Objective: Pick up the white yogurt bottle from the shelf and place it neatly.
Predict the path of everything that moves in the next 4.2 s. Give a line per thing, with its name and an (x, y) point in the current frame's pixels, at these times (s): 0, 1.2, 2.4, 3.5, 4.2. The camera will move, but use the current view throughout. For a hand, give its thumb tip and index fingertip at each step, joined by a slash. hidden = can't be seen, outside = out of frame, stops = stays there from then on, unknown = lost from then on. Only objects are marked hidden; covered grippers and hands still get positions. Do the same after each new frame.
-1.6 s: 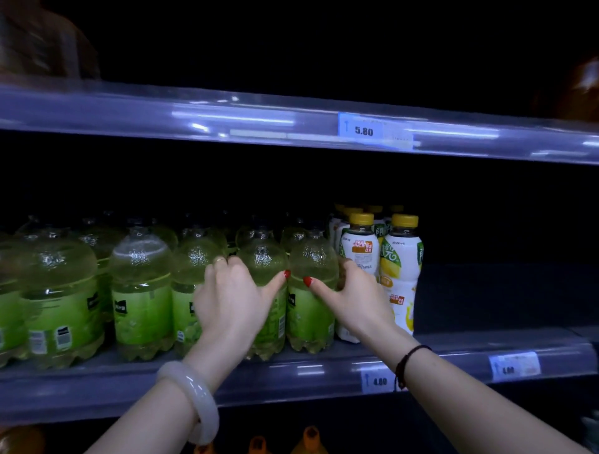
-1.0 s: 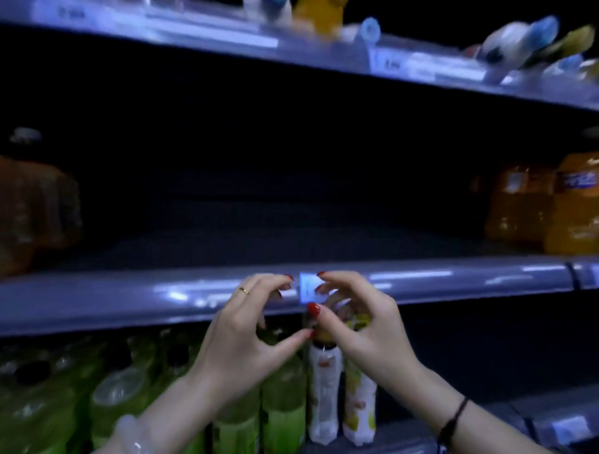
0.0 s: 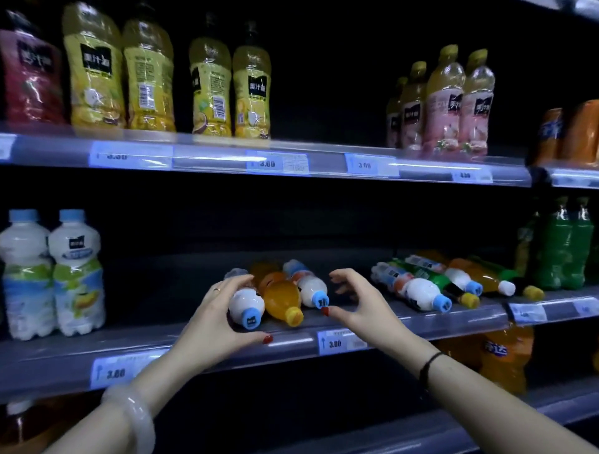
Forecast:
white yogurt bottle with blue cap: (243, 299) (252, 272) (45, 278) (18, 286) (6, 287)
white yogurt bottle with blue cap: (306, 284) (323, 263) (129, 258) (62, 280) (63, 280)
left hand: (272, 340)/(259, 277) (274, 248)/(258, 232) (62, 285)/(39, 247) (37, 271)/(6, 260) (123, 305)/(112, 274)
right hand: (322, 309)/(326, 276) (316, 246)/(324, 229) (102, 276)/(122, 234) (32, 268)/(79, 261) (159, 280)/(183, 257)

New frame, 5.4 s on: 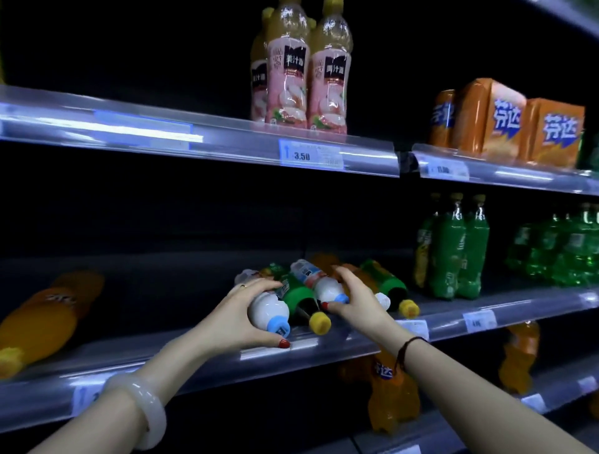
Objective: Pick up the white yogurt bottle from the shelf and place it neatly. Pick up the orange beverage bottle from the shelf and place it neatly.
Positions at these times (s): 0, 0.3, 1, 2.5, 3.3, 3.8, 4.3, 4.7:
white yogurt bottle with blue cap: (262, 303) (265, 303) (255, 270) outside outside outside outside outside
white yogurt bottle with blue cap: (319, 284) (322, 282) (334, 267) (63, 273) outside outside outside outside
left hand: (288, 345)/(286, 283) (298, 343)/(296, 294) (294, 239)/(267, 230) outside outside outside outside (107, 321)/(104, 293)
right hand: (323, 304)/(334, 266) (330, 303)/(333, 265) (330, 233)/(336, 216) outside/(35, 241) outside outside (31, 279)/(72, 254) (187, 284)/(210, 266)

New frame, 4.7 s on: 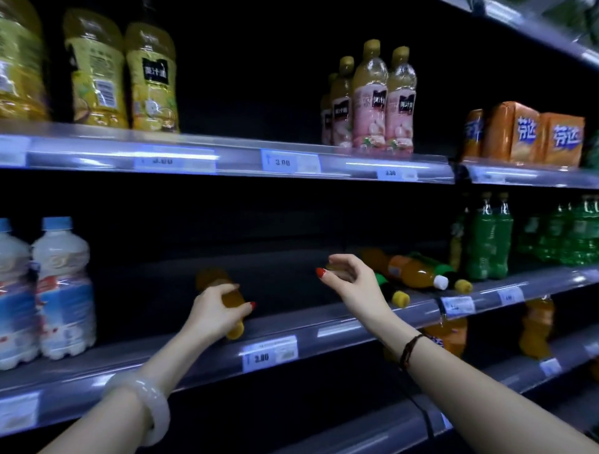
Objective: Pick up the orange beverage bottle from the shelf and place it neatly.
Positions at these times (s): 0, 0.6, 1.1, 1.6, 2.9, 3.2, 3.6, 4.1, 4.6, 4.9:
orange soda bottle with yellow cap: (219, 298) (287, 292) (343, 252) (374, 248) hidden (379, 252) (430, 242) (553, 376) (555, 346) (524, 334)
orange soda bottle with white cap: (404, 270) (404, 270) (404, 270) (405, 269) (413, 244) (423, 244) (486, 234) outside (584, 337) (543, 334)
left hand: (255, 303)/(238, 285) (321, 324)/(296, 274) (388, 232)/(357, 238) (397, 202)/(377, 213) unknown
right hand: (320, 271)/(328, 258) (359, 280)/(364, 268) (403, 264)/(403, 253) (426, 284)/(420, 261) (410, 235)/(416, 205) (422, 239)/(430, 214) (489, 232)/(496, 210) outside/(588, 318) (592, 348)/(573, 316) (548, 344)/(535, 316)

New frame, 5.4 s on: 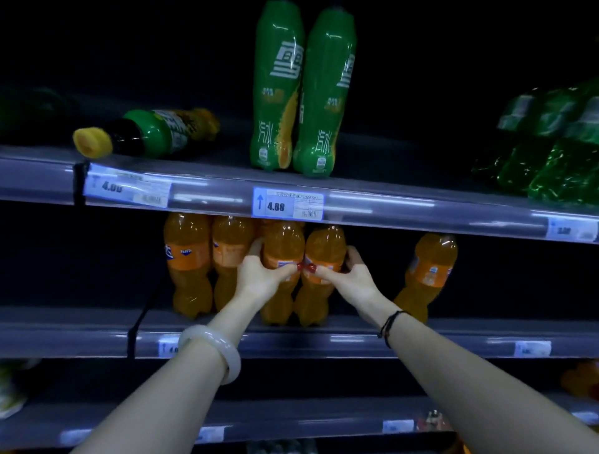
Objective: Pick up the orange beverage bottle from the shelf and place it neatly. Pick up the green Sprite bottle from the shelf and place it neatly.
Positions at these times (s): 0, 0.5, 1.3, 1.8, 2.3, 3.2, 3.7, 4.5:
green Sprite bottle with yellow cap: (28, 114) (28, 114) (28, 114) (28, 114) (12, 114) (74, 71) (78, 72) (151, 83)
green Sprite bottle with yellow cap: (154, 132) (154, 132) (154, 132) (154, 132) (149, 121) (155, 65) (154, 78) (225, 90)
left hand: (298, 266)/(275, 239) (291, 267)/(273, 251) (64, 163)/(33, 101) outside outside (14, 3)/outside (15, 23)/(27, 0) (117, 33)/(113, 17)
right hand: (311, 269)/(331, 245) (313, 272)/(333, 247) (130, 152)/(167, 108) (60, 164)/(86, 74) (51, 152)/(95, 125) (69, 5)/outside (60, 31)/(124, 17) (163, 69)/(200, 53)

